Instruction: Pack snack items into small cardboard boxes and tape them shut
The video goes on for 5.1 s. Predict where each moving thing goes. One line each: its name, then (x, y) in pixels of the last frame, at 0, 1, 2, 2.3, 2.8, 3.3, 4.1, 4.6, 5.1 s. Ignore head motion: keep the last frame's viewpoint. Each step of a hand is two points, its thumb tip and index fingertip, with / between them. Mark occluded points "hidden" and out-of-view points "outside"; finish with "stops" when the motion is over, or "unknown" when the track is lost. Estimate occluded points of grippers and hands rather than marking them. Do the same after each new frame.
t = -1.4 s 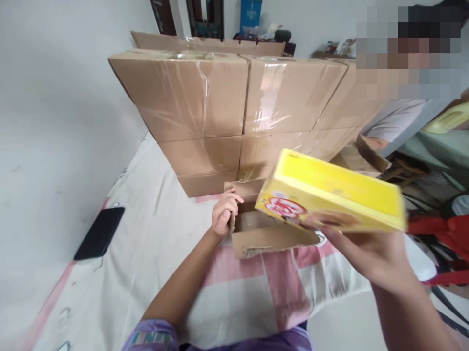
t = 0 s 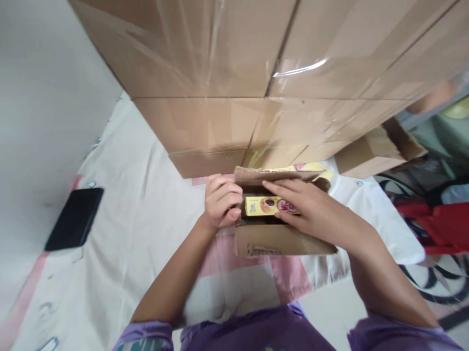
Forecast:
small cardboard box with shiny taped flaps: (282, 216) (281, 215) (277, 206) (275, 206) (276, 205) (292, 215) stops
left hand: (242, 213)/(240, 203) (244, 185)/(242, 172) (256, 204)/(250, 205) (253, 202)/(248, 203) (255, 202)/(257, 203) (332, 266)/(342, 259) (346, 225)/(335, 227) (355, 229)/(338, 231) (347, 239)/(332, 243)
right hand: (282, 206)/(266, 182) (344, 229)/(370, 204) (325, 215)/(318, 207) (324, 215)/(315, 207) (358, 238)/(361, 223) unknown

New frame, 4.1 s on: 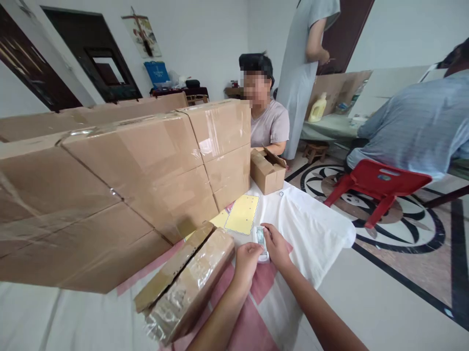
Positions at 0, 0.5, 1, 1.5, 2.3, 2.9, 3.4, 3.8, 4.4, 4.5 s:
left hand: (265, 245)/(262, 251) (267, 246)/(263, 254) (268, 260)/(264, 271) (269, 260)/(264, 267) (264, 266)/(267, 260) (263, 273)/(267, 266) (250, 297)/(246, 285) (215, 302)/(207, 278) (185, 303)/(190, 269) (186, 308)/(191, 272)
right hand: (264, 228)/(260, 226) (264, 228)/(260, 226) (264, 228)/(260, 226) (264, 227)/(259, 227) (263, 227)/(259, 227) (265, 227)/(260, 227) (264, 281)/(258, 275) (234, 273)/(230, 281) (200, 261)/(203, 264) (200, 260)/(205, 263)

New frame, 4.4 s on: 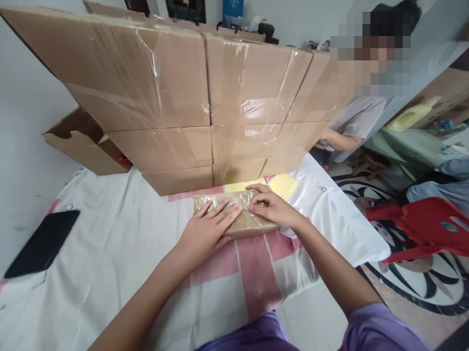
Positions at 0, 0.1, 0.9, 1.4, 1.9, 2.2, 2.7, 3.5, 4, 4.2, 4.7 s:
small blue-edged label sticker: (323, 189) (323, 189) (323, 189) (323, 189) (312, 197) (302, 203) (281, 218) (274, 226) (269, 226) stops
left hand: (227, 231)/(239, 209) (228, 234)/(241, 212) (244, 240)/(253, 219) (247, 234)/(257, 220) (247, 229)/(257, 221) (246, 229)/(256, 220) (238, 234)/(249, 226) (234, 238)/(247, 232) stops
right hand: (248, 207)/(250, 211) (248, 207)/(251, 211) (247, 208)/(257, 210) (250, 201)/(258, 201) (320, 194)/(317, 191) (321, 194)/(319, 190) (289, 219)/(289, 216) (275, 227)/(275, 224) (272, 230)/(272, 229) (272, 230)/(270, 226) (270, 229)/(270, 223)

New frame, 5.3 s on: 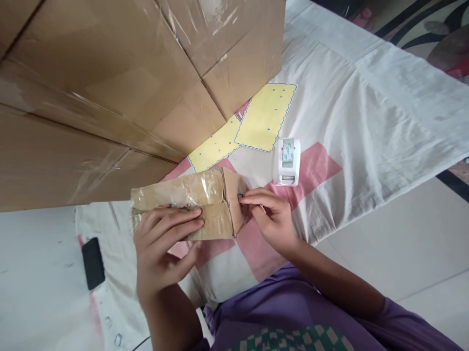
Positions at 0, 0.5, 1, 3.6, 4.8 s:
small cardboard box with shiny taped flaps: (189, 207) (148, 235) (133, 235) (149, 179) (321, 10)
small blue-edged label sticker: (240, 197) (189, 232) (164, 234) hidden (325, 29)
left hand: (197, 232)/(202, 221) (196, 240)/(169, 249) (188, 231)/(152, 250) unknown
right hand: (255, 205)/(238, 202) (216, 256)/(199, 236) (196, 238)/(185, 232) (202, 237)/(213, 194) (344, 80)/(347, 79)

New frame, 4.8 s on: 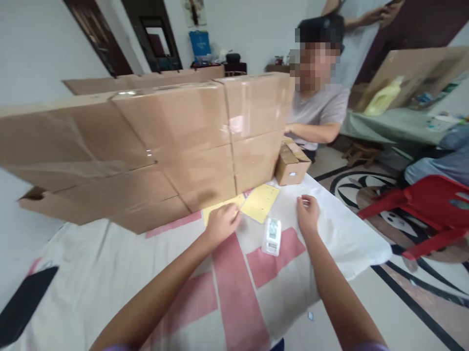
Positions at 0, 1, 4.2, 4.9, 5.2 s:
small cardboard box with notched flaps: (59, 207) (74, 194) (202, 255) (184, 257) (169, 260)
red snack packet: hidden (113, 189) hidden (194, 246) (194, 246)
left hand: (237, 210)/(238, 211) (74, 211)/(78, 206) (166, 230)/(181, 232) (142, 245)/(161, 244) (149, 275)/(166, 267)
right hand: (301, 199)/(303, 199) (111, 206)/(118, 188) unknown

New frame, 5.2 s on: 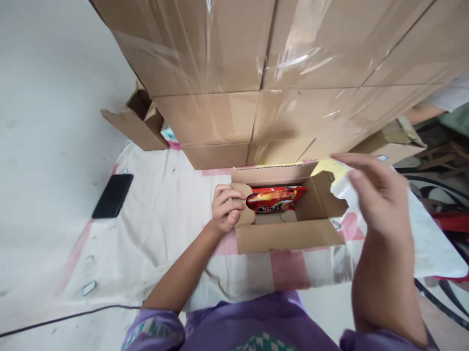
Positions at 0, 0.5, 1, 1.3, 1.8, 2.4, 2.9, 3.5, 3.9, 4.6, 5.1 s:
small cardboard box with notched flaps: (284, 210) (281, 211) (281, 203) (277, 201) (278, 202) (282, 202) (276, 201) (269, 184) stops
small white tape dispenser: hidden (349, 212) (349, 212) (349, 212) (349, 212) (349, 212) (337, 214) (341, 214) stops
left hand: (237, 213)/(243, 210) (236, 207)/(248, 192) (241, 202)/(241, 187) (238, 199)/(243, 190) (241, 197)/(252, 200) (250, 209)/(256, 198) (250, 221)/(260, 201) (320, 246)/(331, 236) (336, 226)/(328, 223) (348, 218)/(341, 223) (350, 221)/(346, 224)
right hand: (337, 176)/(322, 165) (329, 225)/(312, 206) (321, 219)/(326, 193) (315, 208)/(333, 187) (313, 209)/(317, 190) (341, 215)/(348, 200) (345, 208)/(346, 206) (357, 209)/(344, 202) (364, 208)/(341, 198) (362, 207)/(340, 199) (357, 206)/(340, 199)

